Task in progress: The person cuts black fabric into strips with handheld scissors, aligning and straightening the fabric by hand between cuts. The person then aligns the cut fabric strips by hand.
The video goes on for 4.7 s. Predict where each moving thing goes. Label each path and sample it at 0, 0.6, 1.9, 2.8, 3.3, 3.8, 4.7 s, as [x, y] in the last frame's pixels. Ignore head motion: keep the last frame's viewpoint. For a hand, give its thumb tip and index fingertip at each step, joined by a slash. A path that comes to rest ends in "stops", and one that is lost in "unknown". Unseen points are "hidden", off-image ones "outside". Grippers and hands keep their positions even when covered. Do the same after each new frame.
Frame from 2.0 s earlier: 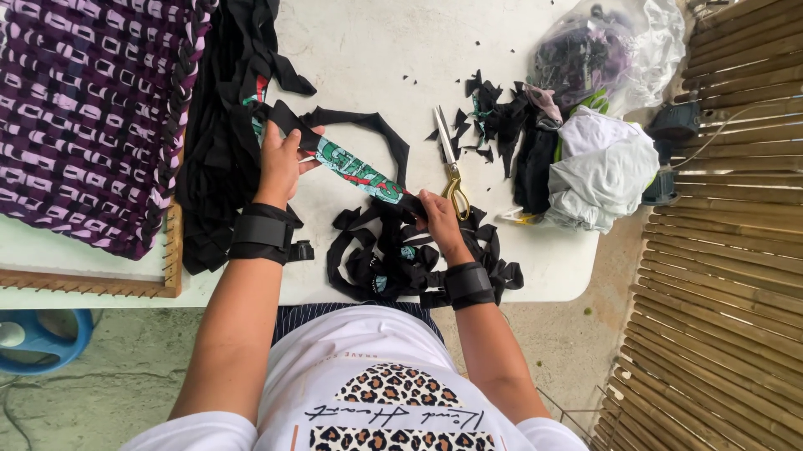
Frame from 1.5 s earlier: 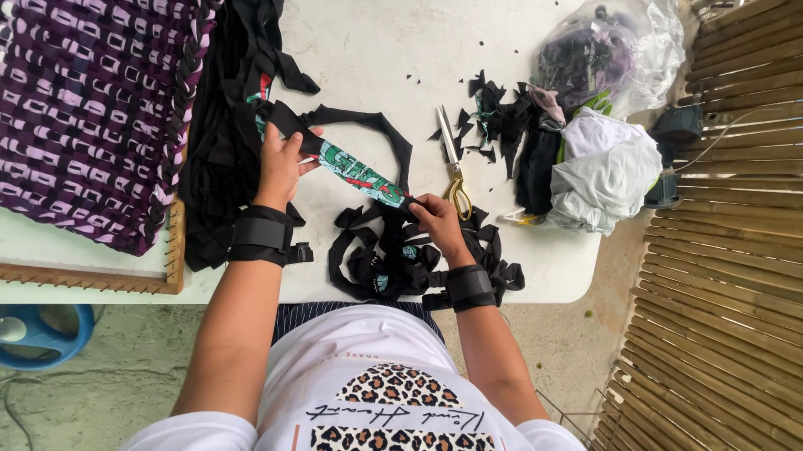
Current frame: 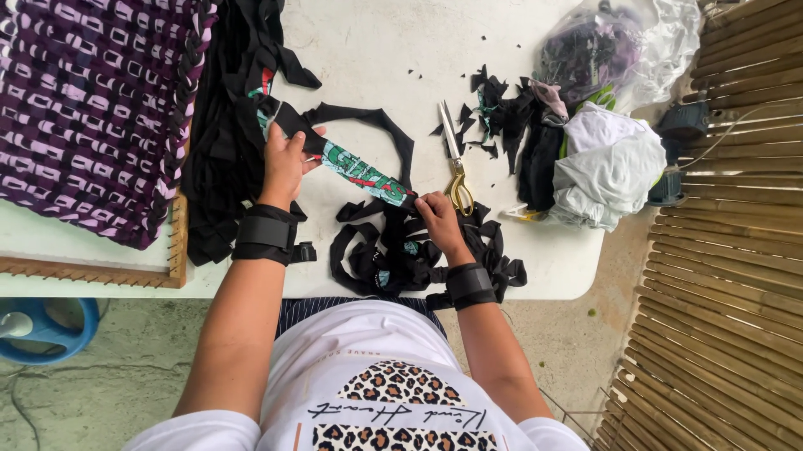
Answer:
gold-handled scissors: [457, 162] [457, 162] [457, 162] [457, 162] [457, 162] [449, 153] [392, 175]
black fabric loop with teal and red print: [361, 172] [365, 186] [362, 188] [368, 180] [382, 134] [373, 121] [368, 116]
left hand: [302, 133]/[298, 121] [313, 151]/[305, 148] [312, 146]/[313, 146] [361, 176]/[364, 191] [380, 136]/[372, 118] [378, 145]/[373, 106] [375, 143]/[363, 98]
right hand: [415, 203]/[416, 207] [414, 215]/[421, 212] [409, 212]/[413, 209] [402, 186]/[406, 185] [406, 172]/[407, 166] [444, 190]/[452, 183] [394, 218]/[400, 185]

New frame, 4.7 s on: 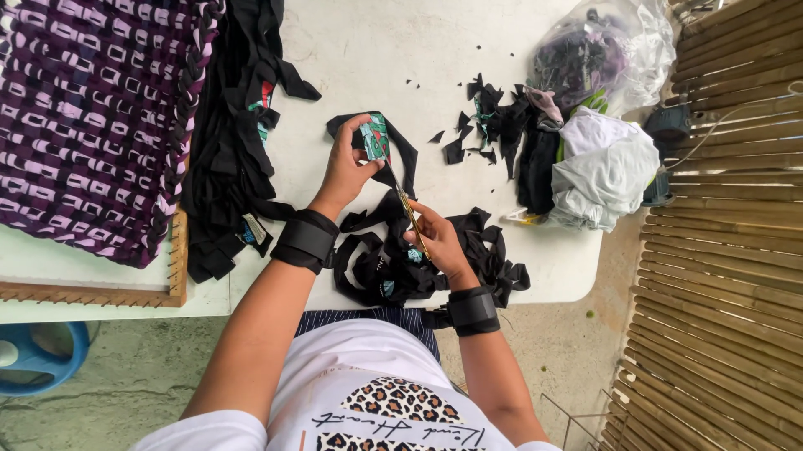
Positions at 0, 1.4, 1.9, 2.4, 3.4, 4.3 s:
left hand: [383, 162]/[370, 119] [380, 160]/[367, 120] [371, 150]/[362, 93] [375, 159]/[366, 97] [380, 148]/[376, 106] [376, 147]/[376, 108]

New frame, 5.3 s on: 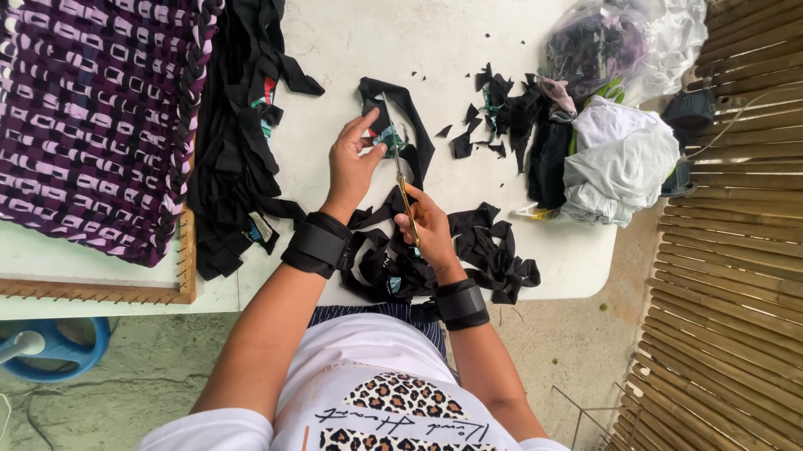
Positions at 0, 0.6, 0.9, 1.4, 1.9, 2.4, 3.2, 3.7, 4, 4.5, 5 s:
gold-handled scissors: [400, 178] [398, 175] [402, 173] [410, 167] [435, 170] [438, 166] [421, 140] stops
black fabric loop with teal and red print: [389, 138] [387, 139] [389, 139] [391, 138] [365, 155] [344, 180] [350, 181] [349, 175] [349, 174] [364, 138] [385, 137]
thin black fabric offcut with teal tip: hidden hidden hidden hidden [398, 138] [398, 138] [398, 138] [387, 138] [406, 127] [506, 102] [506, 102]
left hand: [383, 146]/[376, 108] [382, 148]/[372, 103] [387, 152]/[379, 105] [393, 148]/[379, 104] [348, 143]/[326, 104] [328, 161]/[298, 129] [323, 166]/[301, 128] [324, 161]/[296, 122] [325, 164]/[297, 123] [356, 140]/[343, 84] [402, 183]/[410, 166]
right hand: [395, 217]/[401, 186] [394, 218]/[401, 185] [395, 216]/[402, 185] [396, 214]/[404, 184] [417, 208]/[429, 182] [436, 218]/[446, 183] [391, 186]/[382, 148] [387, 195]/[365, 159] [400, 178]/[393, 133] [407, 185]/[419, 130] [385, 126]/[381, 131]

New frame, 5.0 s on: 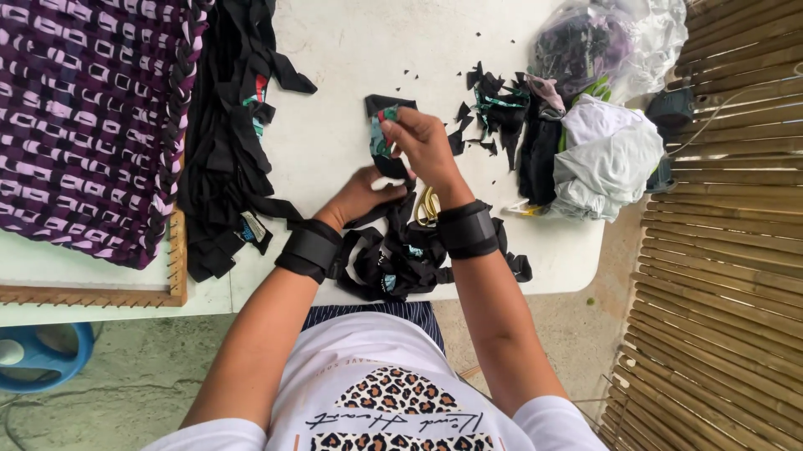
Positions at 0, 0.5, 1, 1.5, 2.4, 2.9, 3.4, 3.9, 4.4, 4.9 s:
gold-handled scissors: [425, 198] [425, 198] [425, 198] [425, 171] [452, 194] [400, 184] [387, 174] [389, 174] stops
black fabric loop with teal and red print: [383, 135] [394, 117] [378, 113] [379, 113] [367, 116] [372, 118] stops
left hand: [400, 181]/[407, 164] [349, 133]/[368, 125] [363, 146]/[338, 93] [357, 142]/[332, 97] [333, 129]/[297, 92] [363, 144]/[331, 96] [367, 147]/[335, 98] [364, 143]/[334, 94] [364, 145]/[336, 95] [372, 148]/[346, 93]
right hand: [383, 124]/[379, 129] [392, 160]/[379, 138] [375, 196]/[383, 201] [433, 212]/[433, 204] [451, 229]/[461, 203] [397, 233]/[408, 185] [389, 223]/[395, 181] [393, 224]/[400, 184] stops

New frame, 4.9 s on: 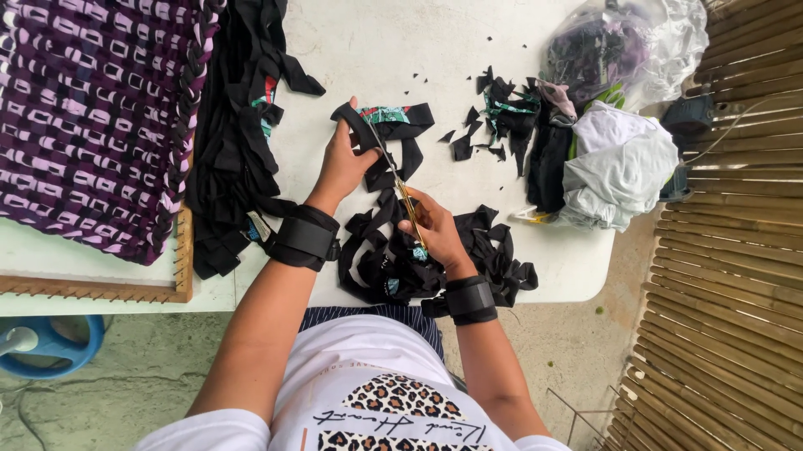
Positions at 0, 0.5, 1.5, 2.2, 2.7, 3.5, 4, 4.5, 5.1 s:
gold-handled scissors: [397, 177] [399, 178] [413, 176] [455, 185] [469, 172] [466, 163] stops
black fabric loop with teal and red print: [383, 120] [382, 119] [387, 122] [372, 124] [352, 116] [381, 128] [413, 153] [386, 152] [404, 152]
left hand: [378, 151]/[353, 96] [379, 149]/[353, 96] [396, 149]/[372, 90] [325, 124]/[313, 103] [292, 140]/[259, 109] [376, 170]/[374, 106] [382, 207]/[386, 201] [302, 159]/[298, 143] [391, 175]/[390, 143]
right hand: [396, 225]/[403, 190] [398, 224]/[405, 187] [404, 220]/[413, 185] [444, 216]/[456, 192] [451, 205]/[478, 181] [414, 174]/[414, 167] [463, 129]/[463, 150] [473, 144]/[466, 153] [433, 145]/[421, 138]

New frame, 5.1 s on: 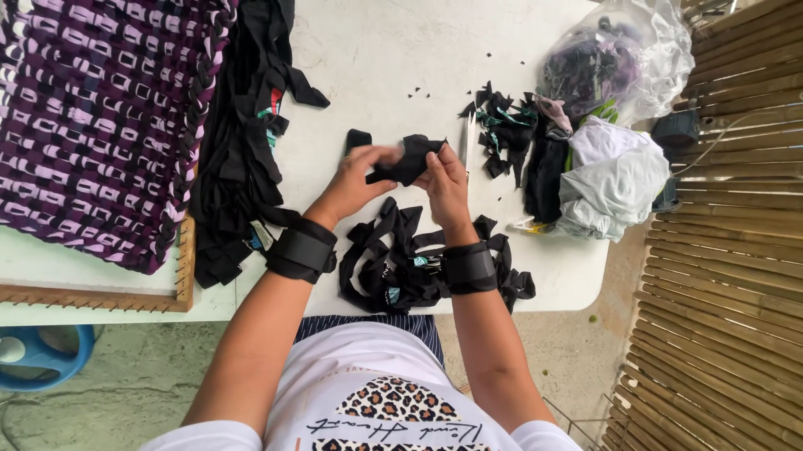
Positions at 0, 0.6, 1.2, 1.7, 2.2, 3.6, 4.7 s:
gold-handled scissors: [465, 163] [465, 163] [465, 163] [465, 163] [465, 163] [453, 174] [416, 221]
black fabric loop with teal and red print: [404, 159] [379, 150] [351, 107] [368, 122] [386, 134] [398, 143] [406, 147]
left hand: [390, 182]/[391, 151] [357, 133]/[360, 142] [243, 105]/[250, 115] [374, 159]/[369, 168] [393, 187]/[395, 148] [360, 152]/[359, 149] [380, 185]/[381, 181]
right hand: [433, 153]/[420, 146] [379, 208]/[376, 202] [398, 213]/[392, 195] [417, 190]/[417, 185] [402, 189]/[406, 193] [442, 215]/[458, 180] [443, 242]/[416, 226]

